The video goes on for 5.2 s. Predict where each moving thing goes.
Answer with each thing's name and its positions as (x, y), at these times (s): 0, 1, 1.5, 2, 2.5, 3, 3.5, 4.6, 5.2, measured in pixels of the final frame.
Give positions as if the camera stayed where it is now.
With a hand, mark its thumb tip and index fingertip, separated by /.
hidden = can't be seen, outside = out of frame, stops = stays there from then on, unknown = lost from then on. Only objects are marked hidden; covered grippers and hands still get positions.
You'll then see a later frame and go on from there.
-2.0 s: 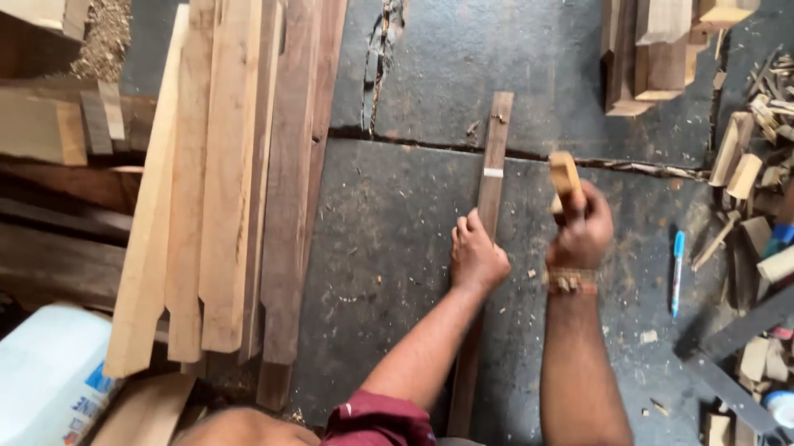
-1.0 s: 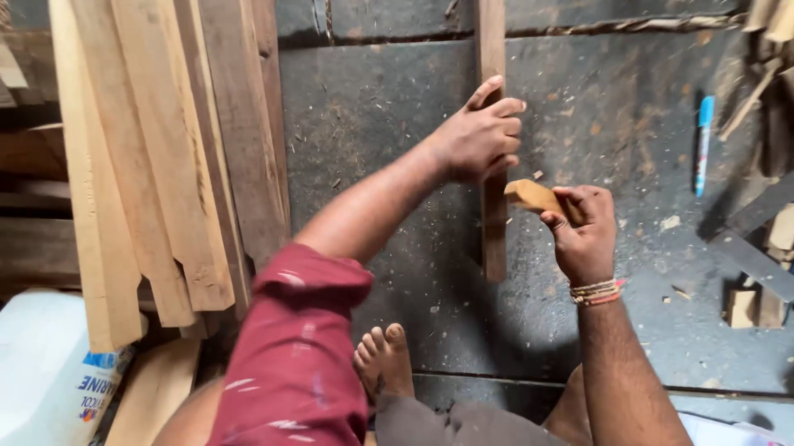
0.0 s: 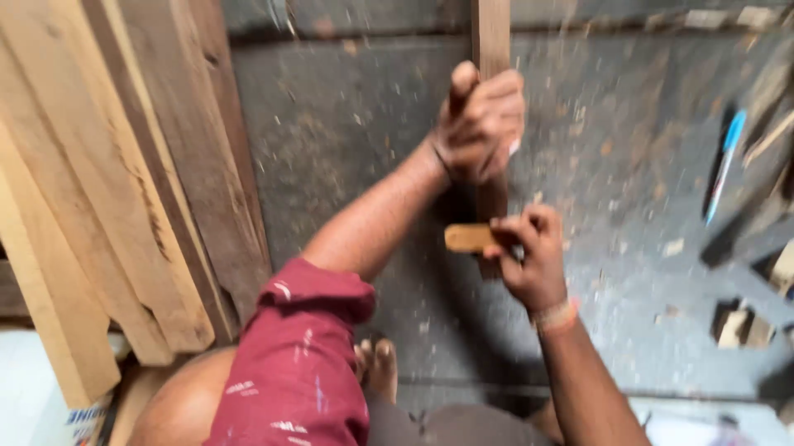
small wooden sanding block: (478, 238) (474, 239) (524, 249) (547, 246) (570, 217) (588, 226) (588, 226) (588, 226) (593, 216)
brown notched wooden plank: (493, 99) (491, 100) (515, 15) (285, 113) (19, 150) stops
pale notched wooden plank with knot hole: outside outside outside outside outside outside outside hidden (473, 273)
left hand: (518, 148)/(505, 142) (519, 140)/(508, 142) (524, 121)/(468, 77) (313, 211)/(252, 153) (243, 203)/(193, 138) (459, 127)/(426, 70) (458, 118)/(434, 66) unknown
right hand: (485, 255)/(498, 233) (477, 256)/(493, 233) (531, 254)/(535, 239) (558, 250)/(563, 236) (579, 222)/(592, 210) outside outside outside (590, 235)/(622, 210)

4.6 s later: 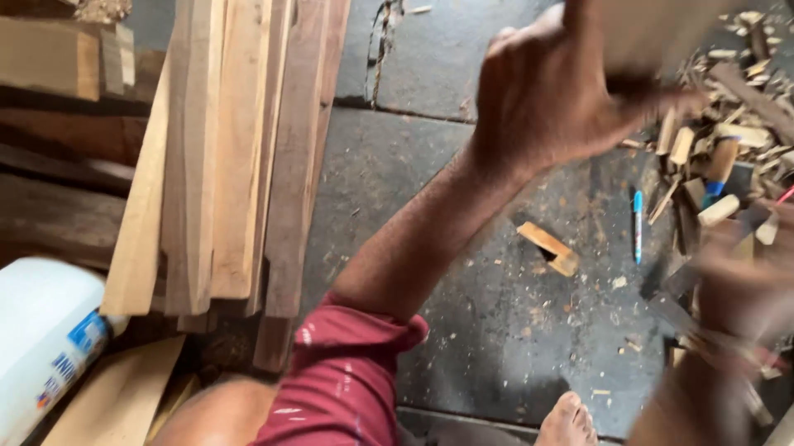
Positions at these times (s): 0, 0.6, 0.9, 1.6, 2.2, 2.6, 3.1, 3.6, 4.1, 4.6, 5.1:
small wooden sanding block: (547, 247) (541, 242) (532, 188) (480, 120) (476, 110) (482, 95) (522, 98) (562, 186) (472, 206) (463, 212) (451, 199)
pale notched wooden plank with knot hole: (651, 37) (460, 250) (471, 249) (475, 207) (472, 207) (471, 207) (470, 220) (472, 165) (468, 130) (470, 105) (461, 109)
left hand: (682, 109)/outside (478, 201)/(452, 194) (488, 205)/(459, 185) (492, 192)/(469, 164) (482, 197)/(466, 170) (485, 199)/(466, 170) (484, 194)/(464, 164) (499, 54)/(471, 38) (498, 151)/(490, 153) (494, 142)/(485, 149) (489, 144)/(481, 151)
right hand: (735, 235)/(746, 219) (542, 261)/(561, 244) (541, 197)/(550, 188) (486, 128)/(492, 115) (483, 121)/(489, 106) (487, 104)/(494, 92) (529, 105)/(532, 100) (573, 198)/(581, 194) (477, 217)/(485, 201) (469, 223)/(478, 209) (462, 216)/(469, 196)

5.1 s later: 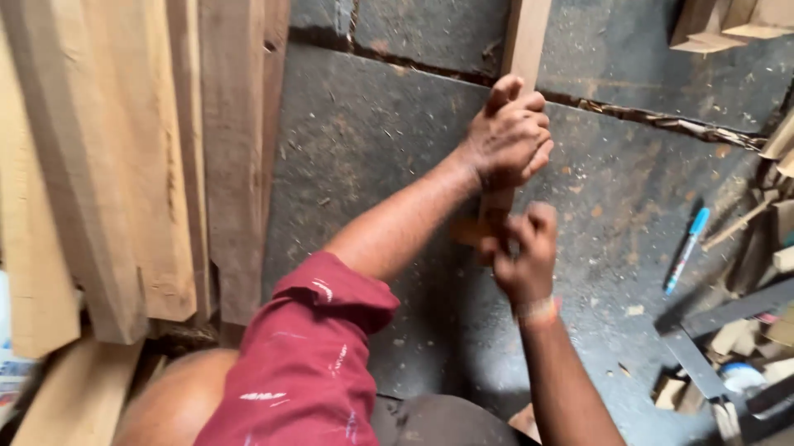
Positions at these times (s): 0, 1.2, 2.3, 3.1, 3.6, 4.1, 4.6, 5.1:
small wooden sanding block: (479, 232) (488, 225) (545, 260) (565, 266) (584, 280) stops
pale notched wooden plank with knot hole: (517, 87) (518, 98) (423, 104) (134, 93) (84, 98) stops
two-tone notched wooden plank: outside outside outside outside outside outside (648, 136) outside
left hand: (547, 147)/(532, 150) (554, 144)/(536, 146) (436, 170)/(394, 141) (150, 162)/(85, 113) (499, 189)/(497, 142) (501, 171)/(492, 132) (532, 164)/(538, 112) outside
right hand: (489, 239)/(504, 222) (488, 240)/(506, 224) (559, 285)/(561, 282) (581, 298)/(583, 296) (658, 130)/(700, 120) (647, 62)/(719, 53) (570, 298)/(624, 287) outside

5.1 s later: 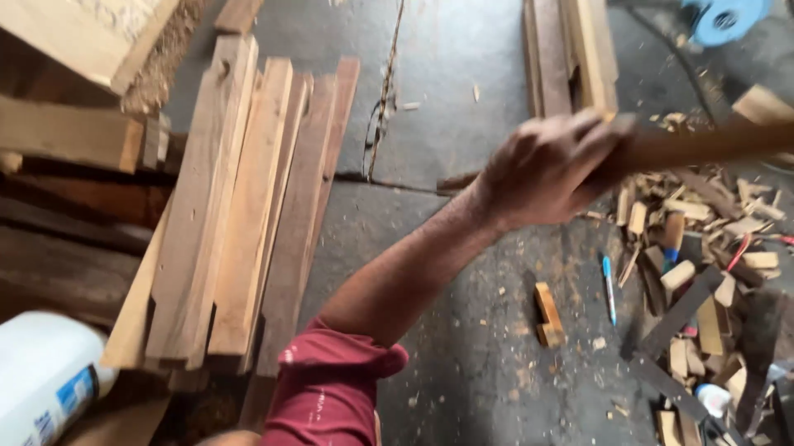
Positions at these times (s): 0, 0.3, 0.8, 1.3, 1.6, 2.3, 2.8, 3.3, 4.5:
small wooden sanding block: (547, 313) (547, 313) (547, 298) (468, 166) (473, 169) (466, 157) (510, 161) (533, 259) (447, 239)
two-tone notched wooden plank: (645, 151) (519, 220) (466, 267) (463, 213) (462, 196) (461, 199) (461, 204) (446, 202) (441, 157)
left hand: (630, 174)/(625, 121) (538, 167)/(511, 153) (476, 255)/(457, 236) (481, 232)/(457, 211) (480, 234)/(460, 211) (475, 240)/(457, 218) (474, 230)/(455, 210) (462, 156)/(437, 133) (461, 161)/(445, 127)
right hand: (717, 282)/(748, 263) (569, 294)/(596, 284) (546, 309)/(561, 298) (475, 166)/(481, 145) (472, 165)/(479, 153) (467, 156)/(476, 145) (516, 157)/(516, 154) (536, 262)/(547, 256) (447, 246)/(453, 231)

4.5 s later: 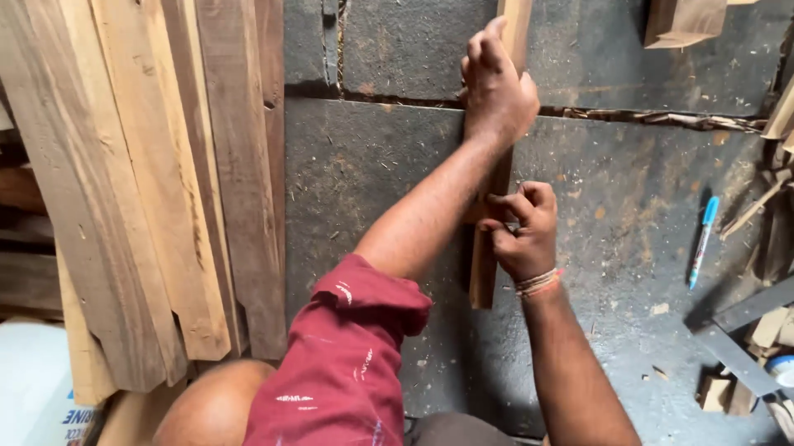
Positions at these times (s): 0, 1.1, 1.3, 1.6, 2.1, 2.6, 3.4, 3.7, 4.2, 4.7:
small wooden sanding block: (489, 213) (586, 258) (589, 201) (540, 59) (499, 41) (501, 7) (621, 194) stops
two-tone notched wooden plank: (499, 130) (501, 231) (497, 264) (504, 246) (496, 177) (492, 190) (479, 248) (475, 235) (279, 160) (190, 163)
left hand: (519, 81)/(500, 20) (508, 257)/(485, 200) (508, 290)/(471, 242) (539, 179)/(497, 131) (510, 157)/(490, 113) (506, 168)/(490, 132) (498, 185)/(458, 160) (496, 254)/(436, 206) (290, 120)/(217, 87) (257, 156)/(241, 114)
right hand: (489, 229)/(500, 210) (597, 298)/(613, 283) (604, 235)/(619, 223) (551, 80)/(573, 59) (501, 35)/(523, 12) (518, 15)/outside (512, 283)/(537, 266) (488, 294)/(507, 273) (523, 274)/(529, 264) (536, 263)/(541, 253)

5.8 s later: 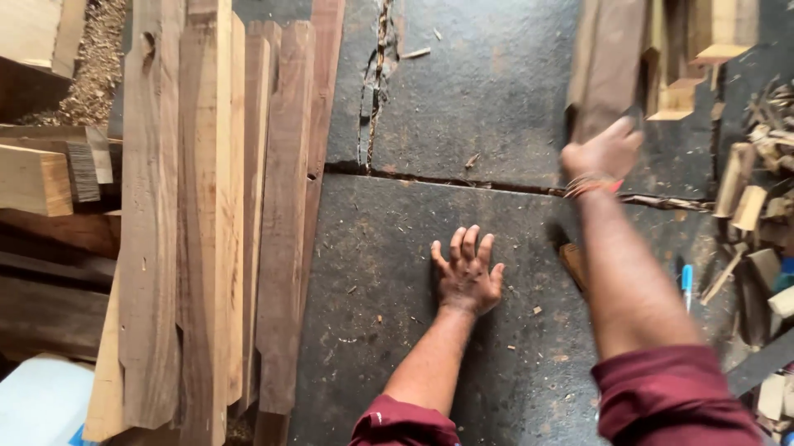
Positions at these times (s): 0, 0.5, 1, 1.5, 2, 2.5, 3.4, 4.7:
small wooden sanding block: (572, 263) (572, 263) (572, 263) (583, 263) (553, 223) (468, 190) (464, 165) (472, 267)
dark notched wooden plank: (612, 64) (518, 188) (648, 255) (480, 328) (472, 328) (470, 286) (469, 291) (467, 163)
left hand: (500, 268)/(486, 236) (475, 263)/(469, 236) (676, 269)/(685, 170) (500, 249)/(471, 235) (490, 274)/(456, 246) (494, 276)/(458, 231) (487, 279)/(458, 240) (499, 179)/(488, 184)
right hand: (578, 147)/(631, 122) (515, 337)/(563, 316) (663, 350)/(697, 321) (575, 301)/(605, 280) (540, 243)/(561, 229) (467, 197)/(475, 176) (471, 172)/(475, 156) (475, 269)/(478, 247)

